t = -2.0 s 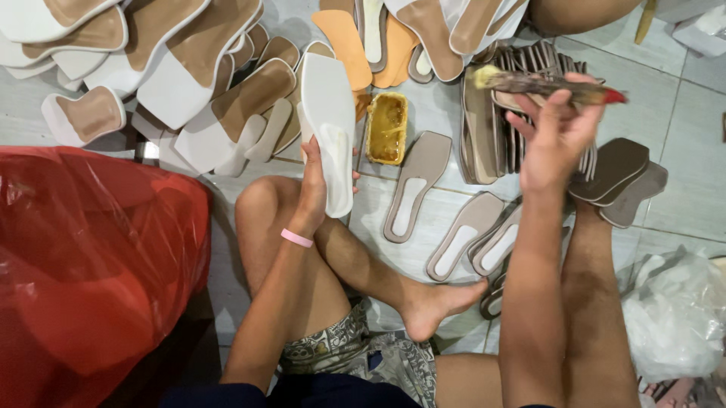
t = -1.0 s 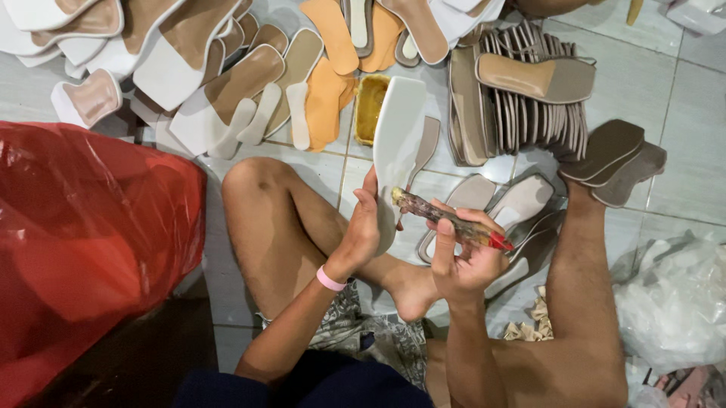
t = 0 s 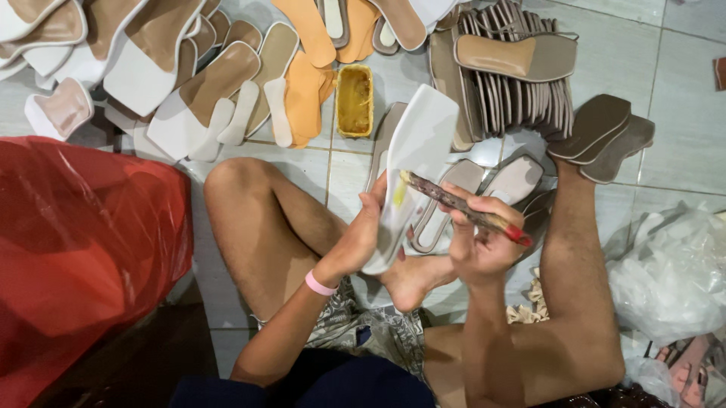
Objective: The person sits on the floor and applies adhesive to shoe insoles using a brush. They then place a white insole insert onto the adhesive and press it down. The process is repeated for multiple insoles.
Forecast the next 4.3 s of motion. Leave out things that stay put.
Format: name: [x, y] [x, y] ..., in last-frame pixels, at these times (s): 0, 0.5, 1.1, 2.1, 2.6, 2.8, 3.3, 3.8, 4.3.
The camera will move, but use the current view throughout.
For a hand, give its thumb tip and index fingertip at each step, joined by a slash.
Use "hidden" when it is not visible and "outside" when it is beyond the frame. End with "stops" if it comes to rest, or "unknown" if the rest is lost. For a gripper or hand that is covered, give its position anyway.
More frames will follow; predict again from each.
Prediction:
white square-toed insole: [411, 176] [407, 178] [385, 164] [388, 169] [384, 165] [382, 160] [375, 149] [379, 143] [372, 138]
glue brush with red-tipped handle: [465, 209] [470, 204] [450, 224] [439, 199] [434, 216] [430, 225] [441, 240] [429, 229] [426, 261]
left hand: [365, 195]/[399, 166] [361, 191]/[394, 162] [354, 185]/[376, 154] [363, 183]/[392, 168] [360, 178]/[385, 160] [359, 177]/[384, 159] [349, 165]/[386, 156] [354, 162]/[389, 148] [344, 159]/[383, 147]
right hand: [454, 211]/[481, 199] [463, 202]/[483, 196] [442, 228]/[457, 217] [435, 203]/[455, 194] [426, 218]/[443, 207] [425, 228]/[440, 216] [436, 242]/[444, 232] [423, 229]/[439, 216] [418, 263]/[432, 253]

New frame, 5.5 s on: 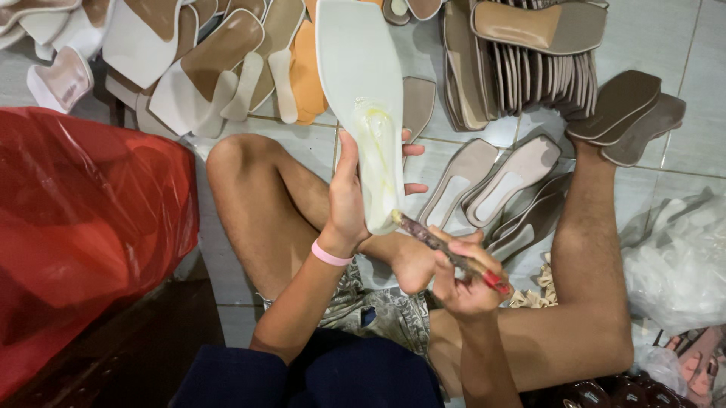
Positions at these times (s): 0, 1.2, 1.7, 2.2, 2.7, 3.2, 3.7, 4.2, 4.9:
white square-toed insole: [370, 113] [401, 133] [393, 131] [418, 143] [423, 149] [425, 153] [411, 147] [412, 147] [408, 137]
glue brush with red-tipped handle: [450, 252] [477, 185] [459, 258] [479, 202] [507, 165] [480, 187] [479, 196] [480, 188] [484, 241]
left hand: [337, 134]/[393, 118] [367, 156]/[426, 146] [359, 145]/[419, 141] [389, 161]/[425, 154] [396, 167]/[430, 152] [389, 159]/[438, 165] [380, 154]/[423, 149] [379, 153]/[428, 149] [374, 143]/[428, 147]
right hand: [437, 255]/[457, 243] [465, 182]/[488, 171] [446, 261]/[463, 243] [463, 202]/[482, 187] [490, 165]/[513, 150] [477, 179]/[489, 175] [472, 198]/[491, 192] [468, 189]/[494, 179] [466, 237]/[478, 225]

